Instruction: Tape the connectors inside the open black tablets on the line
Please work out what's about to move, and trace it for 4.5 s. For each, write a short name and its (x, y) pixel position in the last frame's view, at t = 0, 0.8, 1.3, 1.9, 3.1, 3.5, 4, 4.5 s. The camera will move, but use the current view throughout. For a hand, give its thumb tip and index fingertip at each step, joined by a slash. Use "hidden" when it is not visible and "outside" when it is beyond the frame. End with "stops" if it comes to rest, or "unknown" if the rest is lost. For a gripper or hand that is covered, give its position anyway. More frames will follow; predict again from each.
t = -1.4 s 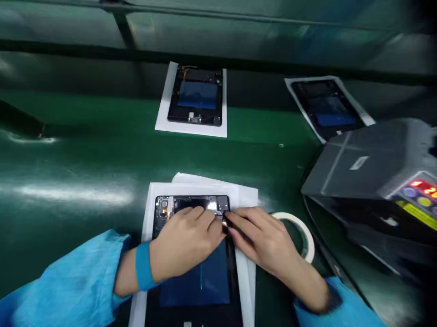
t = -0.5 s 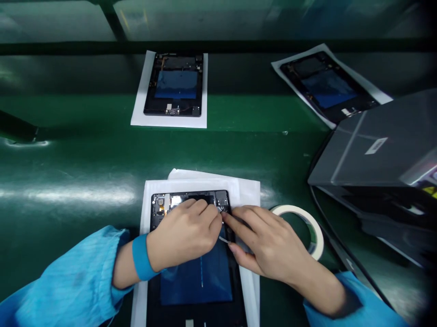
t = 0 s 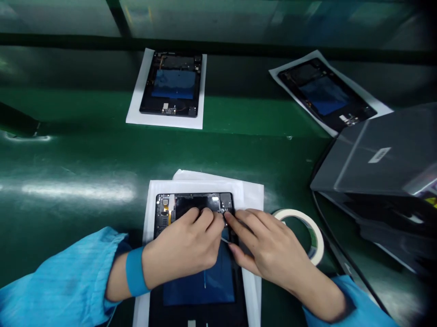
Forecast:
open black tablet on white sheet: (171, 84) (171, 84) (171, 84) (171, 84) (147, 171) (187, 225) (194, 246) (200, 264)
small strip of white tape: (225, 241) (226, 214) (224, 213) hidden hidden hidden hidden hidden
wide strip of white tape: hidden hidden hidden hidden hidden outside outside (287, 290)
left hand: (216, 236)/(218, 225) (214, 236)/(217, 225) (214, 236)/(218, 224) (208, 237)/(212, 229) (144, 219)/(144, 225) outside/(189, 325) unknown
right hand: (233, 239)/(226, 215) (231, 219)/(229, 209) (230, 218)/(227, 212) (224, 236)/(222, 213) (232, 251)/(215, 220) (223, 274)/(204, 240) outside (292, 300)/(285, 283)

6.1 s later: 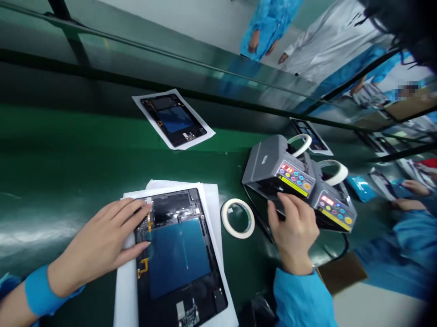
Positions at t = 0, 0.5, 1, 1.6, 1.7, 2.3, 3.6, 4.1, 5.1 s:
small strip of white tape: hidden (279, 188) (280, 189) (260, 233) (256, 236) stops
small strip of white tape: hidden hidden hidden (283, 189) (283, 189) (279, 190) (202, 228) (203, 228) (198, 208)
left hand: (147, 241)/(153, 208) (144, 237)/(152, 207) (145, 238)/(153, 206) (146, 235)/(156, 203) (146, 235)/(156, 203) (145, 236)/(154, 204) (196, 231)/(195, 212) (194, 235)/(190, 219) (194, 233)/(191, 218)
right hand: (272, 207)/(277, 194) (271, 203)/(273, 197) (281, 195)/(282, 191) (274, 239)/(279, 245) (275, 236)/(275, 237) (284, 198)/(284, 194) (204, 225)/(197, 209) (205, 223)/(197, 211) (203, 209)/(200, 203)

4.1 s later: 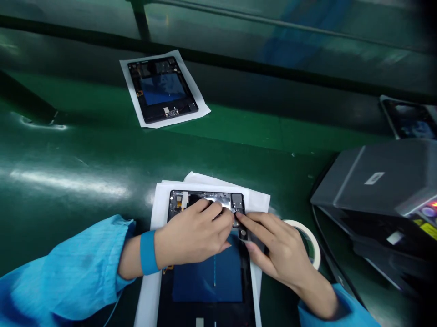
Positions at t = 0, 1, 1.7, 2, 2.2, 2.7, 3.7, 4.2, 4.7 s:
open black tablet on white sheet: (163, 89) (163, 89) (163, 89) (163, 89) (163, 89) (163, 89) (161, 159) (186, 221) (207, 272)
small strip of white tape: (242, 241) (239, 212) (239, 211) (239, 211) (238, 211) (238, 212) hidden hidden hidden
wide strip of white tape: (395, 238) (395, 238) (395, 238) (395, 238) (395, 238) (395, 238) (395, 238) (395, 238) (307, 223)
left hand: (229, 244)/(226, 222) (229, 241)/(228, 221) (231, 241)/(229, 221) (231, 241)/(228, 222) (231, 241)/(228, 221) (194, 197)/(194, 178) (130, 277)/(147, 233) unknown
right hand: (247, 236)/(238, 217) (245, 216)/(244, 208) (247, 216)/(244, 210) (247, 216)/(243, 211) (246, 215)/(240, 214) (243, 242)/(239, 214) (277, 242)/(275, 226) outside unknown

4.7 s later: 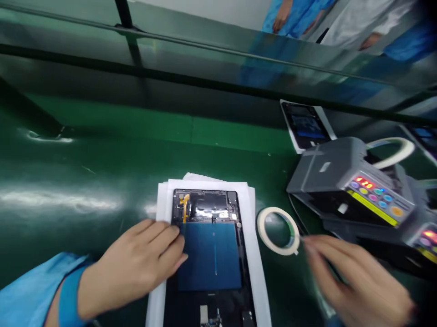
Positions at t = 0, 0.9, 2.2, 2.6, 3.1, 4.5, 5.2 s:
wide strip of white tape: (284, 204) (187, 197) (193, 198) stops
small strip of white tape: (343, 208) hidden (332, 212) (243, 229) (246, 230) (242, 232) (240, 232)
left hand: (182, 253)/(182, 245) (183, 226)/(184, 206) (185, 215)/(191, 200) (232, 220)/(230, 217) (232, 214)/(237, 210) (246, 218)/(240, 223) (243, 214)/(238, 219)

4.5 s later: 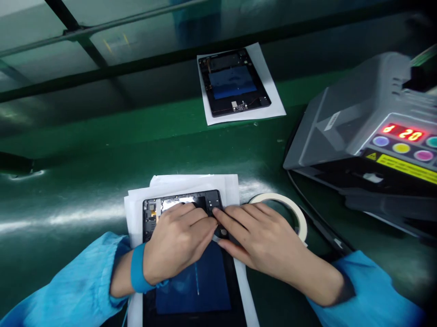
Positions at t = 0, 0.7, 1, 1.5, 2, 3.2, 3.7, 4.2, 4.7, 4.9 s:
open black tablet on white sheet: (234, 82) (234, 82) (234, 82) (234, 82) (234, 82) (234, 82) (159, 100) (147, 131) (183, 272) (189, 261)
small strip of white tape: (216, 239) (215, 238) (216, 241) (222, 219) (218, 214) (216, 217) (216, 217) (216, 217) hidden hidden
left hand: (213, 225)/(212, 230) (210, 220)/(209, 225) (208, 219)/(209, 224) (207, 219)/(208, 224) (206, 220)/(203, 228) (117, 217)/(118, 213) (128, 213)/(132, 215) (129, 216)/(133, 217) (128, 217)/(133, 211) (131, 214)/(132, 208)
right hand: (220, 236)/(215, 211) (220, 239)/(216, 216) (220, 241)/(215, 220) (226, 222)/(220, 211) (221, 216)/(216, 208) (234, 228)/(228, 207) (178, 126)/(177, 125) (165, 165)/(174, 164) outside outside

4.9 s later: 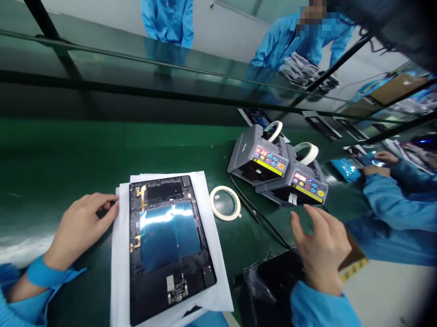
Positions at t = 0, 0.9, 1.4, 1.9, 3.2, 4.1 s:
wide strip of white tape: (292, 198) (139, 189) (139, 193) (139, 195) (144, 189) (144, 189)
small strip of white tape: (258, 171) (258, 171) (258, 171) (258, 171) (258, 171) (209, 199)
left hand: (117, 205)/(117, 202) (142, 218)/(142, 201) (140, 218)/(143, 202) (138, 215)/(142, 203) (135, 211)/(144, 193) (138, 210)/(145, 195)
right hand: (291, 216)/(300, 206) (148, 191)/(145, 190) (148, 194)/(143, 192) (145, 194)/(143, 193) (253, 182)/(258, 175) (215, 200)/(212, 197)

